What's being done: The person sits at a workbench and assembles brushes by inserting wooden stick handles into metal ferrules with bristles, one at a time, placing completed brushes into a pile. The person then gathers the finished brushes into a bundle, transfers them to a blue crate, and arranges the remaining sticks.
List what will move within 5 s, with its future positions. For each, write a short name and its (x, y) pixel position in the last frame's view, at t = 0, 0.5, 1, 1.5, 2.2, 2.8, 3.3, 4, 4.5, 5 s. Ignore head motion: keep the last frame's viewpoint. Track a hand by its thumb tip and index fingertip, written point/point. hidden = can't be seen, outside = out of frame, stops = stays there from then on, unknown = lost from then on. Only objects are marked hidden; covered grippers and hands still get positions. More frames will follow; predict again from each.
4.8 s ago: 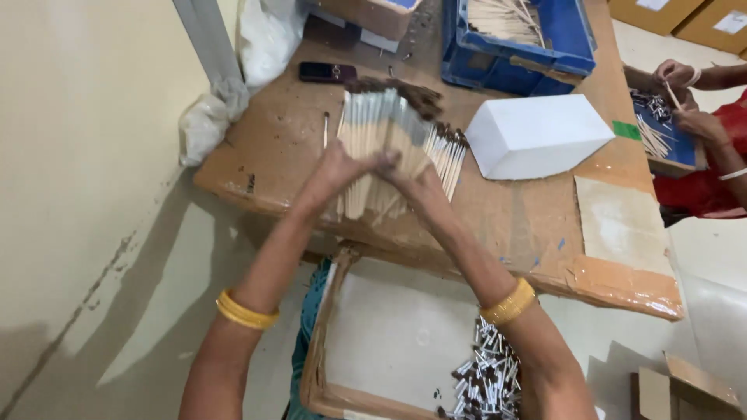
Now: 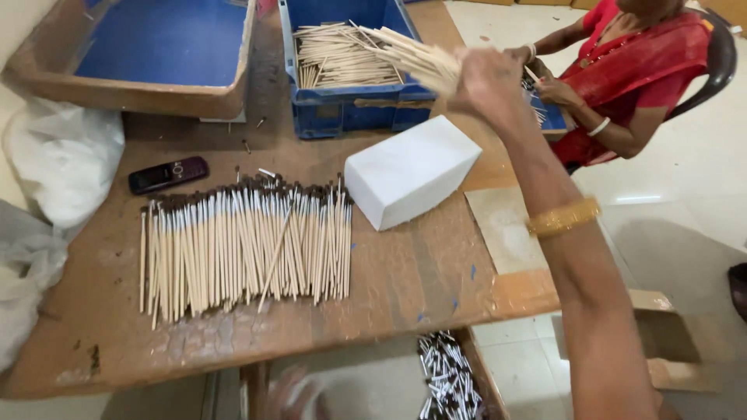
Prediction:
large bundle of wooden sticks: (432, 64) (423, 239) (418, 276) (395, 269) (418, 281) (440, 303) outside outside outside outside
single wooden stick: hidden hidden (469, 275) (458, 367) (458, 367) outside hidden hidden hidden hidden
left hand: (322, 397)/(312, 382) (467, 286)/(420, 236) (453, 295)/(431, 256) (441, 287)/(389, 239) (415, 407)/(413, 401) outside/(401, 419) outside outside outside outside
right hand: (461, 97)/(461, 75) (404, 266)/(405, 245) (396, 279)/(411, 252) (383, 262)/(397, 240) (395, 292)/(402, 272) (421, 336)/(417, 309) outside outside outside outside

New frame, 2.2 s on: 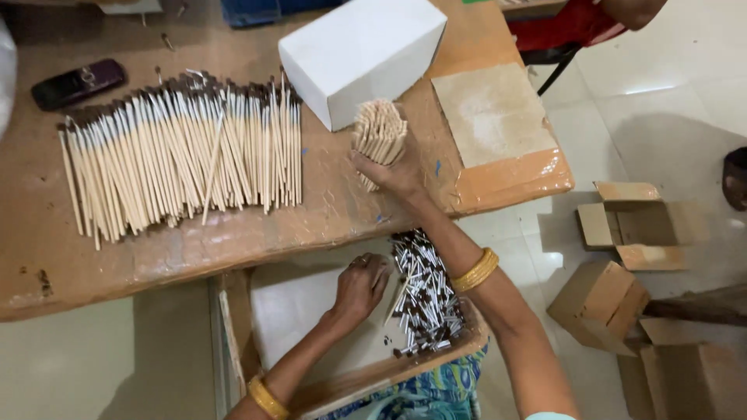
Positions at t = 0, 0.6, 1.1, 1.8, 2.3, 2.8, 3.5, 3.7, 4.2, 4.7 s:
large bundle of wooden sticks: (378, 140) (404, 163) (372, 307) (358, 350) (350, 342) (364, 359) (384, 418) outside outside (368, 397)
left hand: (389, 271)/(387, 266) (378, 304)/(380, 287) (366, 322)/(369, 307) (370, 353)/(373, 337) (358, 338)/(356, 324) (374, 354)/(366, 327) outside/(407, 411) outside/(402, 412) outside/(405, 410) (379, 408)/(387, 371)
right hand: (352, 153)/(360, 132) (383, 197)/(382, 174) (369, 331)/(373, 300) (381, 387)/(385, 367) (406, 368)/(402, 356) (397, 353)/(397, 357) (354, 391)/(355, 378) (355, 396)/(351, 384) (361, 392)/(363, 389) (401, 368)/(388, 360)

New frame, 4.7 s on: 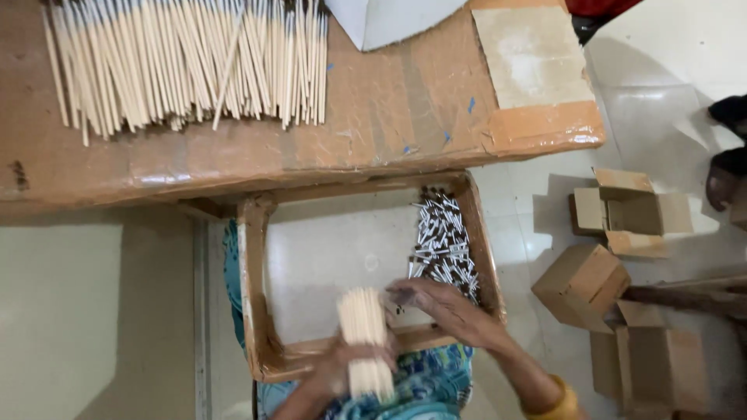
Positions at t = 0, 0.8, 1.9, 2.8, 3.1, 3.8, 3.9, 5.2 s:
large bundle of wooden sticks: (366, 343) (327, 297) (334, 297) (319, 301) (330, 292) (338, 294) stops
brown taped tray with white bottom: (369, 272) (354, 274) (360, 270) (366, 267) stops
pile of metal ferrules with bristles: (442, 243) (442, 243) (442, 243) (423, 222) stops
left hand: (379, 353)/(386, 320) (343, 293)/(342, 282) (349, 294)/(349, 275) (332, 298)/(331, 282) (344, 291)/(344, 278) (349, 294)/(349, 280) (351, 293)/(349, 279) (354, 292)/(353, 272)
right hand: (411, 311)/(393, 307) (456, 299)/(451, 295) (434, 311)/(421, 301) (366, 241)/(363, 221) (372, 338)/(368, 329) (366, 319)/(350, 309) (365, 318)/(349, 309) (368, 295)/(366, 285)

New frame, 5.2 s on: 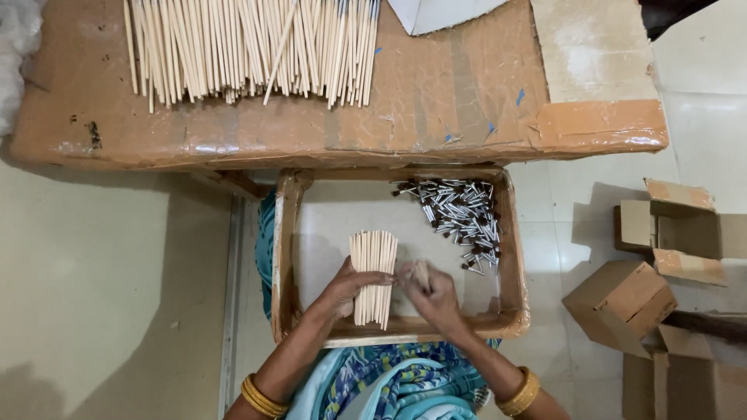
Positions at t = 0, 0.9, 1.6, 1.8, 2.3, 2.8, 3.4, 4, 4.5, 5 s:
large bundle of wooden sticks: (372, 279) (373, 274) (380, 281) (380, 282) (383, 285) (382, 287) (375, 281) (380, 284) (336, 285) (352, 280)
small bunch of wooden sticks: (421, 278) (435, 280) (429, 271) (442, 269) (427, 273) (429, 281) (423, 321) (417, 279) (414, 268) (411, 262)
left hand: (387, 279)/(387, 259) (388, 276)/(385, 258) (397, 284)/(397, 263) (398, 286)/(393, 267) (399, 288)/(399, 269) (400, 287)/(399, 272) (393, 280)/(391, 266) (396, 284)/(394, 264) (351, 281)/(351, 271) (364, 276)/(365, 262)
right hand: (401, 282)/(399, 273) (422, 272)/(426, 268) (416, 266)/(412, 269) (429, 260)/(421, 265) (410, 270)/(409, 277) (423, 263)/(418, 267) (405, 314)/(403, 296) (407, 276)/(400, 276) (404, 289)/(406, 272) (410, 275)/(412, 256)

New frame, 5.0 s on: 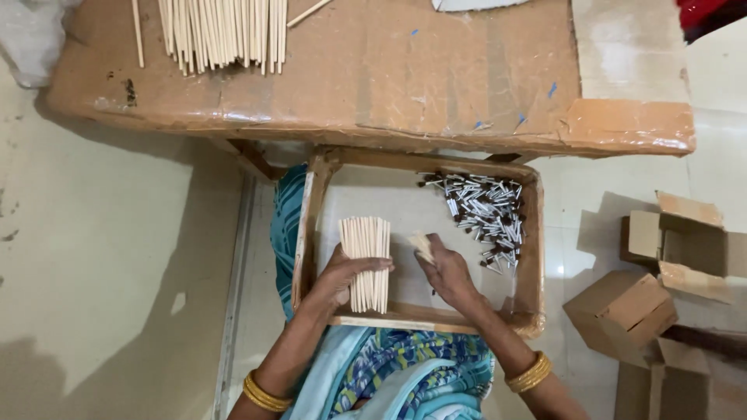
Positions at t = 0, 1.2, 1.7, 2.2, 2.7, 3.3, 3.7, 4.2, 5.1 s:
large bundle of wooden sticks: (366, 264) (381, 271) (383, 274) (381, 273) (384, 274) stops
small bunch of wooden sticks: (424, 251) (435, 262) (419, 290) (426, 302) (446, 259) (453, 268) (429, 304) (426, 302) (436, 274)
left hand: (379, 260)/(380, 247) (396, 271)/(396, 257) (399, 274)/(398, 259) (398, 272)/(396, 260) (402, 278)/(401, 262) (401, 276)/(401, 262) (401, 277)/(400, 265) (399, 277)/(398, 264) (405, 283)/(405, 266)
right hand: (422, 264)/(425, 246) (419, 263)/(421, 258) (417, 286)/(408, 280) (416, 289)/(409, 279) (435, 251)/(427, 254) (437, 263)/(438, 263) (422, 300)/(404, 285) (421, 301)/(403, 285) (412, 270)/(414, 272)

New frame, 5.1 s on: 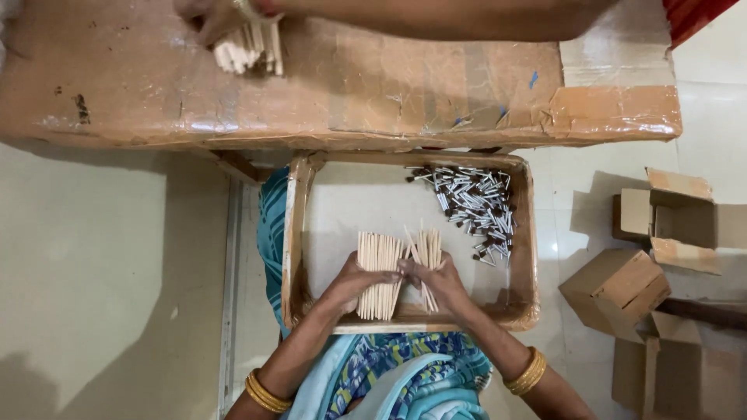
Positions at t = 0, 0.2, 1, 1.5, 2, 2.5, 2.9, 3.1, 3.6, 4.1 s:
small bunch of wooden sticks: (427, 268) (425, 265) (419, 258) (442, 257) (415, 309) (426, 268) (440, 276) (428, 271) (415, 307) (425, 266)
right hand: (403, 266)/(405, 267) (413, 258)/(421, 255) (400, 263)/(398, 255) (429, 248)/(425, 254) (394, 308)/(394, 288) (407, 262)/(406, 261) (424, 274)/(422, 271) (413, 268)/(428, 261) (407, 309)/(395, 290) (409, 264)/(407, 259)

